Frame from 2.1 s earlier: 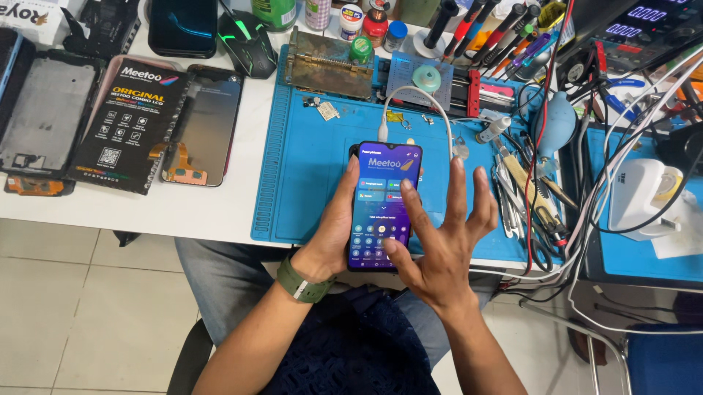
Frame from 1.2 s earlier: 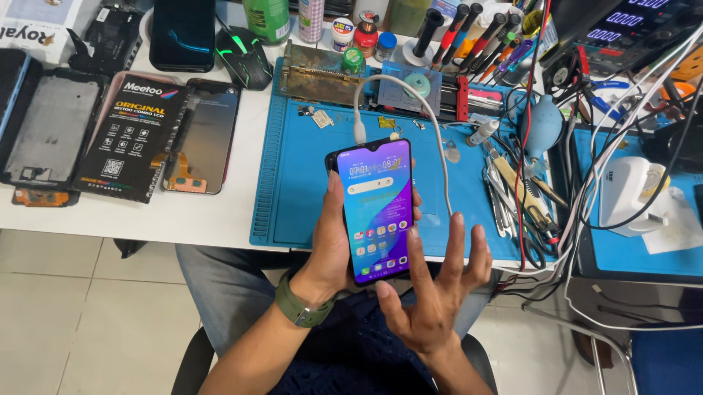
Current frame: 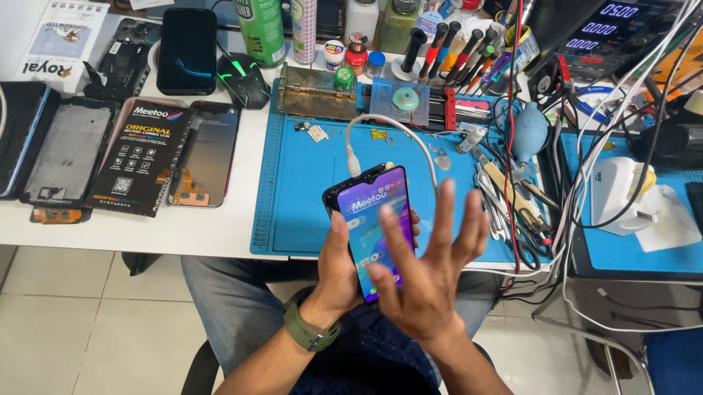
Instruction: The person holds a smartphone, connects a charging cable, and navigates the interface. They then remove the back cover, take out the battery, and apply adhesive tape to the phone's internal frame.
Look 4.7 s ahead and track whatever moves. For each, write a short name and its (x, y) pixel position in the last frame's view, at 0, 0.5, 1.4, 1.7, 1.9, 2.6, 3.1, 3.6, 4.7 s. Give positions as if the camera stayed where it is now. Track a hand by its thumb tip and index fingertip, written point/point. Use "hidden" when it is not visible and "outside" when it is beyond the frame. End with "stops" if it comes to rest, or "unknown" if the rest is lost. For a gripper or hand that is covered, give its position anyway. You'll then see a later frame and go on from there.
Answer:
smartphone with lit screen: (373, 230) (373, 233) (359, 202) (360, 196) (359, 196) (359, 194) (359, 194) (359, 194) (363, 204)
white charging cable: (424, 147) (426, 155) (395, 134) (394, 126) (392, 127) (392, 126) (391, 123) (391, 122) (395, 128)
left hand: (333, 218)/(398, 212) (338, 225)/(390, 204) (307, 178)/(384, 159) (313, 171)/(385, 156) (312, 171)/(384, 158) (312, 168)/(384, 154) (311, 167)/(384, 156) (310, 165)/(384, 151) (316, 178)/(389, 166)
right hand: (373, 276)/(383, 213) (390, 246)/(398, 183) (372, 282)/(380, 232) (382, 279)/(389, 235) (383, 279)/(389, 241) (377, 311)/(380, 271) (412, 306)/(410, 271) (409, 301)/(408, 269) (394, 279)/(412, 238)

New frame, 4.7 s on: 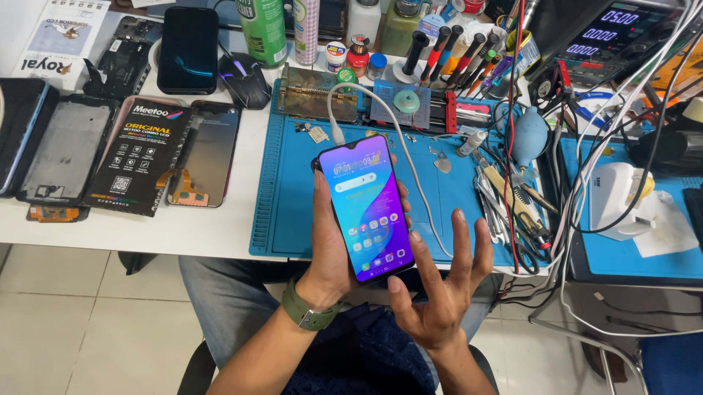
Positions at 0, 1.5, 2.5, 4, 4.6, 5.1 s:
smartphone with lit screen: (366, 208) (371, 210) (374, 218) (365, 223) (357, 206) (363, 208)
white charging cable: (399, 133) (404, 136) (410, 147) (403, 149) (394, 141) (396, 141)
left hand: (319, 181)/(392, 170) (325, 180)/(399, 174) (329, 199)/(401, 195) (321, 211)/(381, 193) (303, 177)/(382, 158) (311, 178)/(387, 164)
right hand: (396, 284)/(414, 243) (401, 290)/(415, 258) (382, 277)/(398, 229) (378, 248)/(376, 197) (396, 307)/(397, 270) (381, 313)/(383, 276)

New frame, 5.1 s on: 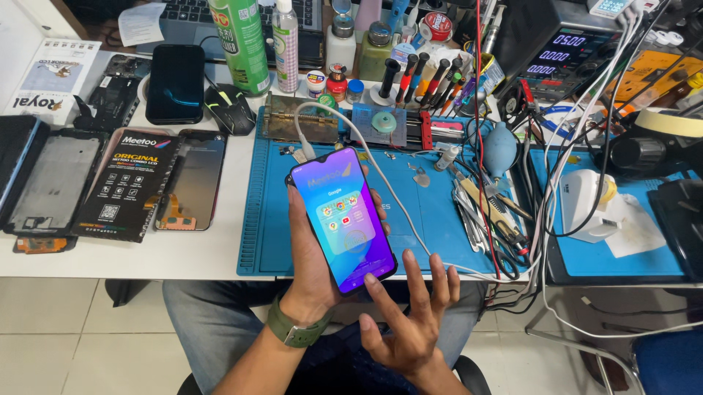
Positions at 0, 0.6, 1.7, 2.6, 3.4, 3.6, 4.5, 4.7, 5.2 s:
smartphone with lit screen: (343, 221) (347, 224) (364, 233) (370, 253) (372, 256) (374, 259) (345, 232) stops
white charging cable: (370, 157) (373, 158) (405, 157) (431, 174) (436, 177) (439, 178) (371, 168) stops
left hand: (292, 195)/(364, 179) (300, 198)/(371, 185) (327, 192)/(399, 200) (345, 208)/(399, 215) (350, 210)/(409, 223) (351, 215)/(403, 226) (297, 221)/(362, 200) (297, 222)/(362, 205) (301, 232)/(342, 212)
right hand: (366, 322)/(367, 286) (387, 321)/(389, 287) (394, 324)/(399, 290) (364, 347)/(350, 284) (370, 350)/(360, 288) (393, 284)/(398, 225) (359, 307)/(371, 256) (353, 322)/(353, 269) (345, 322)/(344, 263)

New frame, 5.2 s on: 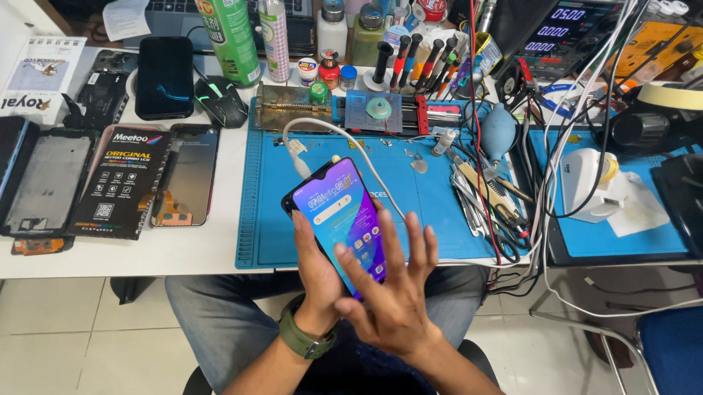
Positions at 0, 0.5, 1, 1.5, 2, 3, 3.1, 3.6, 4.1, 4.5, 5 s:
smartphone with lit screen: (343, 226) (340, 227) (341, 229) (348, 234) (352, 236) (347, 236) (347, 230) (340, 214) (341, 208) stops
white charging cable: (368, 160) (363, 162) (365, 162) (373, 163) (378, 165) (379, 167) (379, 164) (363, 151) (365, 149) stops
left hand: (295, 224)/(337, 203) (290, 220)/(360, 199) (292, 220)/(364, 205) (301, 226)/(370, 208) (308, 231)/(358, 205) (310, 231)/(345, 200) (309, 233)/(328, 208) (289, 202)/(361, 188) (289, 188)/(358, 176) (293, 183)/(360, 170) (297, 183)/(364, 174)
right hand: (342, 314)/(339, 254) (360, 313)/(360, 263) (350, 310)/(349, 263) (374, 278)/(374, 233) (362, 287)/(349, 228) (357, 232)/(351, 181) (337, 260)/(328, 204) (351, 303)/(350, 252) (363, 309)/(365, 266) (354, 325)/(359, 278) (397, 315)/(403, 275)

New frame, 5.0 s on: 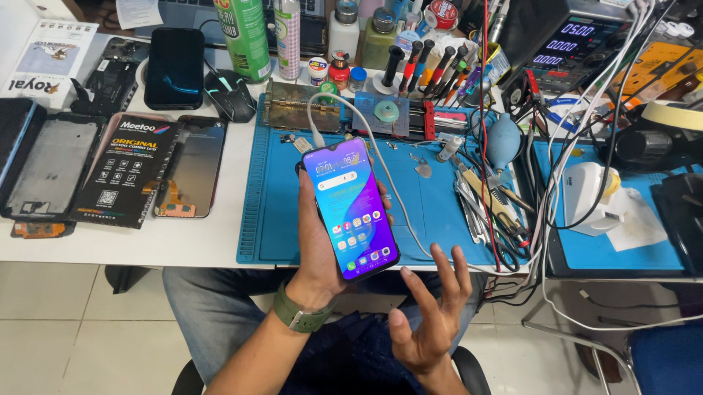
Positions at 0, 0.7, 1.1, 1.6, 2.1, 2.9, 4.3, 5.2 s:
smartphone with lit screen: (350, 208) (351, 215) (352, 213) (366, 210) (361, 215) (357, 222) (369, 234) (374, 232)
white charging cable: (376, 146) (379, 153) (379, 146) (402, 137) (394, 141) (392, 149) (406, 158) (413, 157)
left hand: (305, 181)/(372, 175) (307, 184)/(377, 190) (309, 180)/(379, 177) (325, 173)/(398, 174) (322, 183)/(392, 186) (318, 193)/(387, 191) (326, 204)/(398, 198) (334, 199)/(405, 197)
right hand: (399, 317)/(405, 277) (350, 316)/(354, 281) (363, 310)/(380, 270) (375, 307)/(407, 267) (376, 304)/(405, 266) (373, 304)/(401, 268) (368, 294)/(376, 255) (385, 285)/(397, 249)

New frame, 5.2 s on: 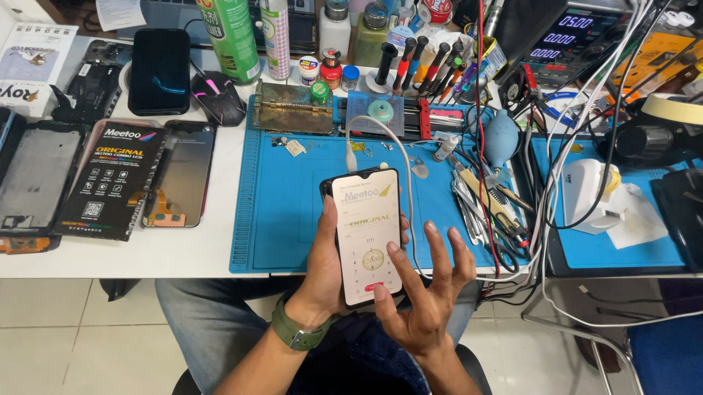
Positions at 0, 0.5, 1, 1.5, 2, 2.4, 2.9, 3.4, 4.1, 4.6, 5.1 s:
right hand: (381, 291)/(392, 254) (371, 301)/(381, 261) (352, 300)/(356, 263) (361, 299)/(368, 261) (376, 293)/(386, 257) (363, 307)/(370, 268) (353, 308)/(356, 274) (362, 306)/(366, 270) (372, 302)/(379, 266) (379, 299)/(389, 264) (367, 315)/(370, 276)

